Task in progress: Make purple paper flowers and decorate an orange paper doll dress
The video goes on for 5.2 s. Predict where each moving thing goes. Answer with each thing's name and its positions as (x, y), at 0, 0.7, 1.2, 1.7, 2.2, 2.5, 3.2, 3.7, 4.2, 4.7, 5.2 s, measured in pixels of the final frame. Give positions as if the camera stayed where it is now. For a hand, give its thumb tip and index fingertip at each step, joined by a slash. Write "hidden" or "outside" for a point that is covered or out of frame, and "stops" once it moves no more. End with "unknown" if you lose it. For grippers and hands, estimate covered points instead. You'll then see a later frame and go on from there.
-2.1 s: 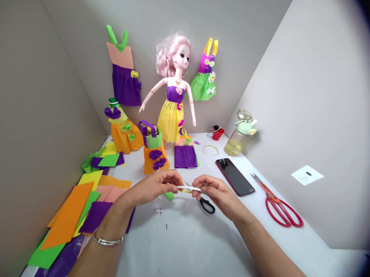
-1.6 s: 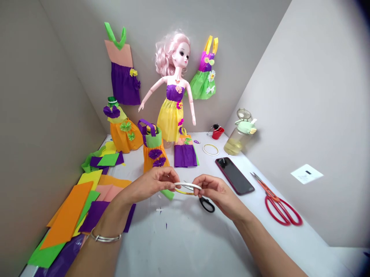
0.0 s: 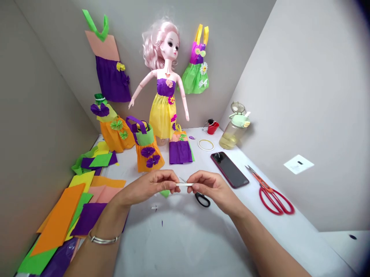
white tape roll: (184, 185) (184, 190) (188, 186) (190, 188) (183, 187) (176, 191) (167, 196) (164, 197) (165, 195) (163, 194) (167, 198)
black-handled scissors: (197, 195) (197, 195) (197, 195) (197, 195) (197, 195) (197, 195) (197, 195) (197, 195) (194, 193) (192, 196) (185, 193)
left hand: (178, 185)/(178, 191) (185, 189)/(184, 194) (186, 182)/(185, 180) (187, 176)/(185, 179) (177, 170)/(175, 172) (172, 176)/(170, 178) (170, 179)/(168, 180) (169, 180)/(168, 180) (169, 179)/(169, 181) (168, 179)/(166, 179) (174, 183)/(173, 183)
right hand: (192, 186)/(188, 186) (188, 190)/(186, 191) (190, 178)/(192, 184) (190, 178)/(190, 181) (194, 188)/(196, 193) (210, 199)/(203, 197) (211, 208)/(200, 200) (208, 199)/(200, 198) (210, 202)/(196, 191) (214, 207)/(197, 190) (200, 199)/(185, 189)

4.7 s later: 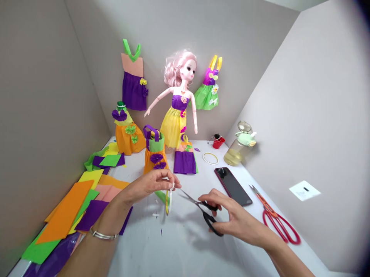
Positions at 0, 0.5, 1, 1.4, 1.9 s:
white tape roll: (169, 200) (172, 205) (173, 195) (176, 189) (175, 181)
black-handled scissors: (199, 205) (191, 202) (195, 224) (197, 238) (197, 238)
small piece of white tape: hidden hidden (177, 184) (193, 200) (197, 200)
left hand: (175, 186)/(173, 186) (180, 191)/(179, 191) (178, 184)/(177, 185) (193, 194)/(192, 194) (198, 200)/(197, 200)
right hand: (216, 222)/(200, 202) (202, 211)/(188, 199) (215, 241)/(195, 218) (201, 189)/(190, 206) (198, 202)/(198, 207)

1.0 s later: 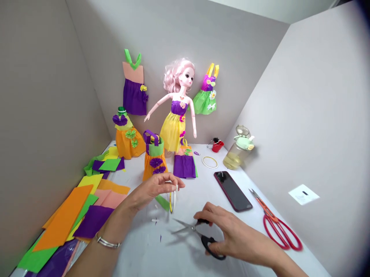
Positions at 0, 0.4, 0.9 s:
white tape roll: (173, 199) (175, 193) (174, 185)
black-handled scissors: (195, 229) (197, 243) (197, 243)
small piece of white tape: (176, 188) (192, 204) (196, 205)
left hand: (178, 188)/(177, 189) (192, 198)/(191, 198) (198, 204)/(196, 204)
right hand: (215, 247)/(195, 223) (200, 193)/(189, 211) (197, 206)/(198, 211)

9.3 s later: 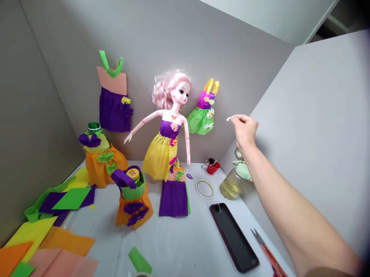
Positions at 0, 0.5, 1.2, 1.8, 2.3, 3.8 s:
orange paper dress with purple flowers and straps: (134, 201) (134, 201) (133, 199) (133, 176) (159, 156) (227, 125)
right hand: (233, 119)/(230, 119) (194, 202)/(199, 208) (146, 181)/(139, 186) (149, 151)/(145, 155) (199, 124)/(193, 126) (236, 103)/(236, 103)

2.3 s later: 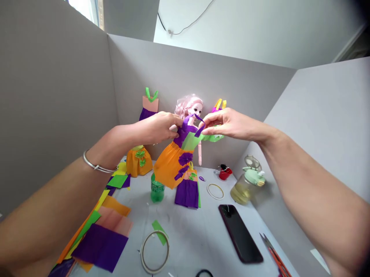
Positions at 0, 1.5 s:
orange paper dress with purple flowers and straps: (179, 152) (237, 135)
left hand: (178, 134)/(183, 138) (173, 202)/(182, 194)
right hand: (203, 133)/(200, 134) (244, 116)/(243, 117)

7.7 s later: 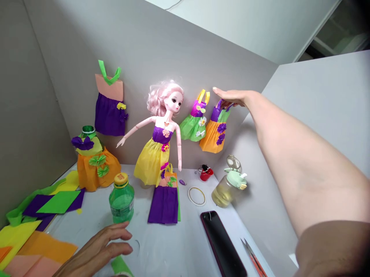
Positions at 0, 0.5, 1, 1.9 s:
right hand: (215, 88)/(218, 109) (252, 65)/(240, 91) (231, 251)/(236, 270) (187, 273)/outside

